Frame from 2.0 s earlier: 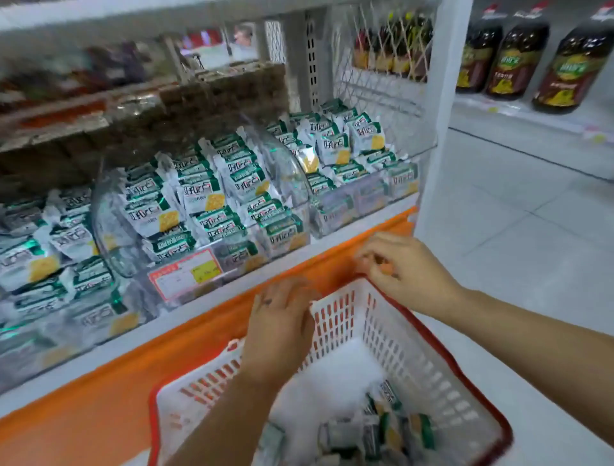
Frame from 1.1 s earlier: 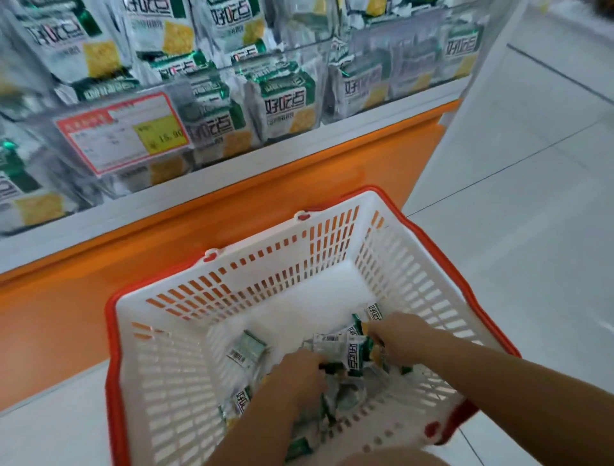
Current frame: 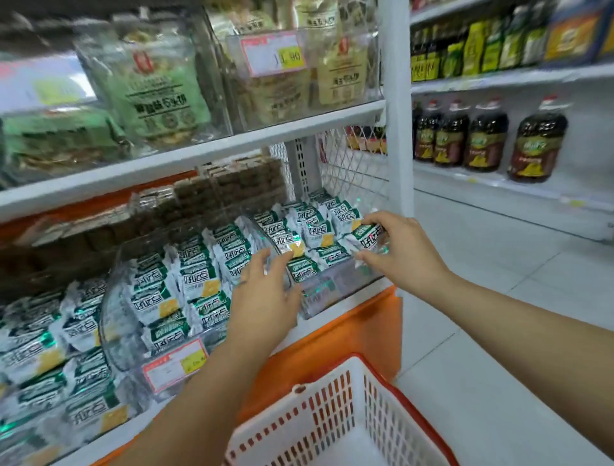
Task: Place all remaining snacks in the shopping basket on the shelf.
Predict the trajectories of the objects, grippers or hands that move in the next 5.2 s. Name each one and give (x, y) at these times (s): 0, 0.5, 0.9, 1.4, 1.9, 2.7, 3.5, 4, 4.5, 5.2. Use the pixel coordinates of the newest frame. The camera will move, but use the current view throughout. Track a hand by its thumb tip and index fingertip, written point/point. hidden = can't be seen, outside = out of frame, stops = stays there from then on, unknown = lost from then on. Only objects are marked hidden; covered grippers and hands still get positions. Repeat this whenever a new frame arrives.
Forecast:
green and white cracker packet: (365, 237) (349, 221) (347, 220) (353, 222) (353, 222) (353, 222) (353, 222) hidden hidden hidden
green and white cracker packet: hidden hidden hidden hidden outside (327, 419) (317, 276) (336, 230) (356, 223) (356, 223)
left hand: (300, 280)/(291, 249) (307, 285)/(302, 266) (313, 295)/(305, 265) (300, 323)/(311, 297) (283, 451)/(279, 403) (289, 406)/(303, 432) (285, 306)/(279, 295) (229, 317)/(230, 295) (231, 331)/(239, 311) (260, 454)/(260, 410)
right hand: (355, 254)/(358, 222) (346, 229)/(357, 209) (354, 230)/(349, 217) (348, 280)/(343, 272) outside (348, 435)/(341, 436) (297, 288)/(317, 264) (331, 237)/(322, 219) (324, 247)/(314, 234) outside

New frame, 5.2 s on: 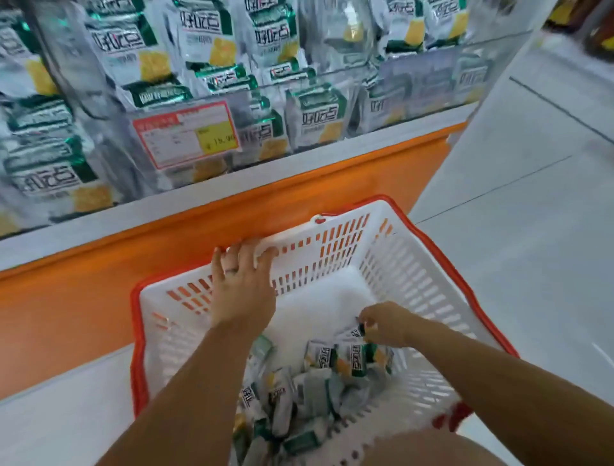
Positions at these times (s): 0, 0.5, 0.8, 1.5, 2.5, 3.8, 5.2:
green and white cracker packet: (353, 333) (343, 343) (359, 288) (392, 32) (367, 22) (360, 27) (360, 27)
green and white cracker packet: hidden hidden (389, 349) hidden hidden (350, 346) (366, 273)
left hand: (271, 274)/(273, 235) (285, 273)/(277, 237) (343, 286)/(343, 249) (393, 79)/(393, 25) (248, 113)/(258, 93) (280, 267)/(272, 229) (325, 278)/(328, 239)
right hand: (362, 330)/(356, 315) (346, 341)/(345, 333) (358, 279)/(346, 266) (368, 35)/outside (376, 24)/(359, 13) (374, 336)/(371, 337) (386, 234)/(391, 249)

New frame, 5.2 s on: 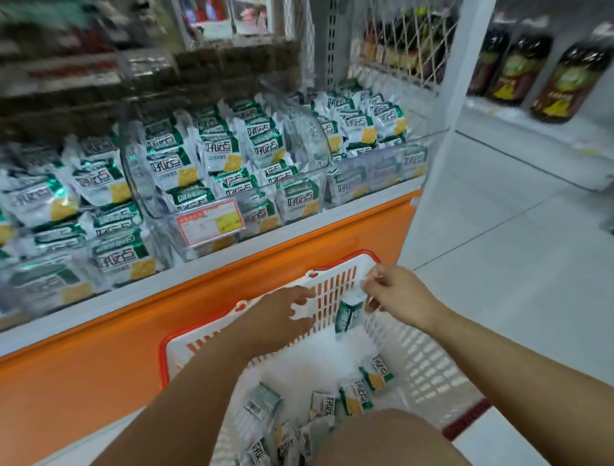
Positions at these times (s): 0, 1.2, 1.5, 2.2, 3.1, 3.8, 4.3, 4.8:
green and white cracker packet: (349, 312) (279, 148) stops
green and white cracker packet: (356, 396) (356, 396) (356, 396) (356, 396) (335, 320) (211, 149) (233, 156) (235, 157)
left hand: (314, 317)/(315, 286) (272, 143)/(265, 127) (268, 149)/(259, 124) (283, 317)/(262, 284) (309, 311)/(309, 293) (208, 152)/(190, 122) (227, 151)/(222, 137) (233, 144)/(233, 124)
right hand: (360, 279)/(365, 290) (311, 168)/(310, 139) (312, 166)/(306, 140) (360, 327)/(358, 326) (340, 333)/(331, 339) (279, 168)/(274, 143) (283, 184)/(283, 169) (290, 169)/(282, 157)

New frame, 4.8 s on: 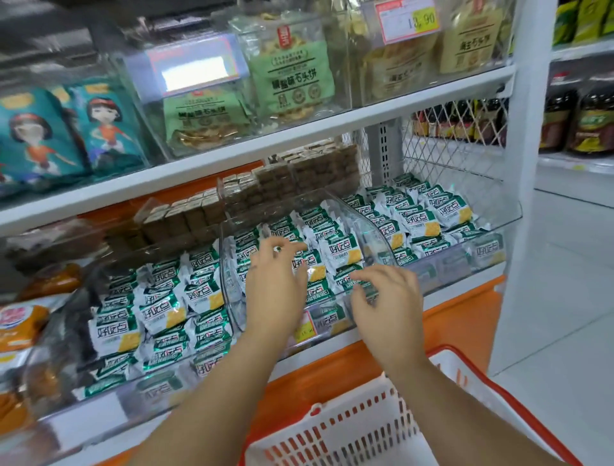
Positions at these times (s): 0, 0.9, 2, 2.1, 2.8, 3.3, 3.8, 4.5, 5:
green and white cracker packet: hidden outside (309, 443) (284, 422) (249, 287) (262, 282) stops
left hand: (305, 263)/(305, 245) outside/(290, 461) outside/(287, 434) outside/(270, 410) (249, 290)/(241, 271) (255, 272)/(253, 267) (257, 315)/(265, 305) outside/(273, 465) outside
right hand: (356, 283)/(348, 272) outside (312, 411)/(313, 433) (302, 390)/(301, 411) (284, 298)/(272, 271) (301, 301)/(299, 280) (302, 306)/(289, 303) outside outside/(413, 465)

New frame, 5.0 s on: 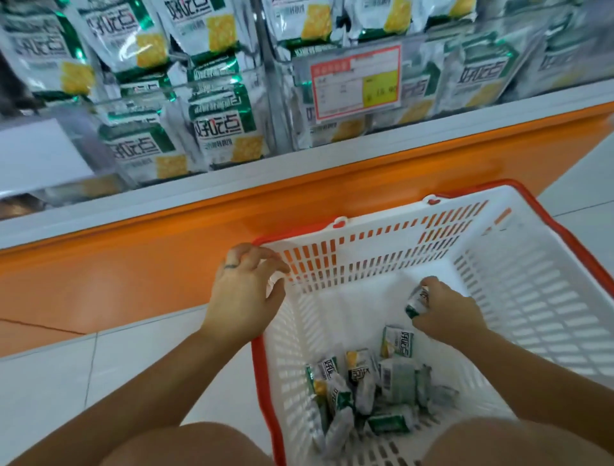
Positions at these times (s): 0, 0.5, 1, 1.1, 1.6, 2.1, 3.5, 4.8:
green and white cracker packet: (418, 301) (282, 166) outside outside (208, 37) (202, 33) stops
green and white cracker packet: hidden hidden hidden hidden hidden hidden (133, 207) (128, 39)
left hand: (280, 278)/(284, 272) (257, 168)/(256, 142) (51, 3)/outside (100, 4)/outside (174, 53)/(177, 16) (176, 145)/(200, 122) (63, 191)/(117, 273) (114, 32)/(116, 3)
right hand: (414, 316)/(420, 285) (292, 214)/(262, 111) (232, 112)/(216, 3) (234, 122)/outside (254, 122)/(222, 23) (319, 218)/(303, 216) (161, 228)/(101, 186) (218, 76)/(239, 1)

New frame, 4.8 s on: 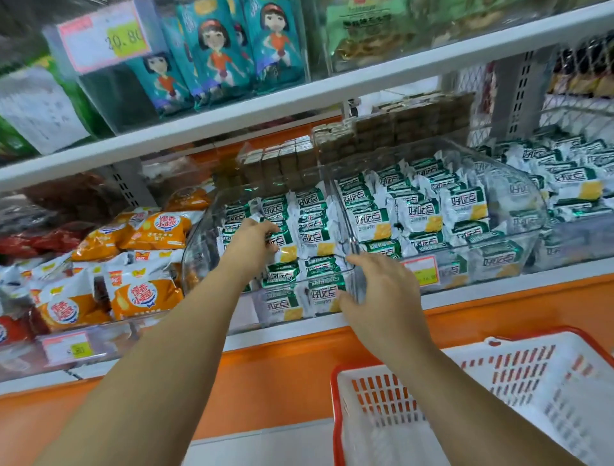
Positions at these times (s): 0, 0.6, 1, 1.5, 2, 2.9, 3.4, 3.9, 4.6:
green and white cracker packet: hidden hidden outside outside (407, 422) (215, 284) (223, 266) (204, 273) hidden
left hand: (274, 243)/(276, 227) (309, 303)/(322, 284) (347, 418)/(357, 397) (352, 415)/(362, 411) (353, 412)/(361, 385) (212, 290)/(200, 270) (215, 292)/(201, 274) (289, 345)/(291, 342) (361, 441)/(371, 410)
right hand: (335, 281)/(345, 244) (338, 329)/(329, 317) (438, 453)/(434, 441) outside (391, 406)/(416, 425) (244, 271)/(233, 251) (234, 256)/(229, 245) (292, 310)/(284, 311) outside/(477, 463)

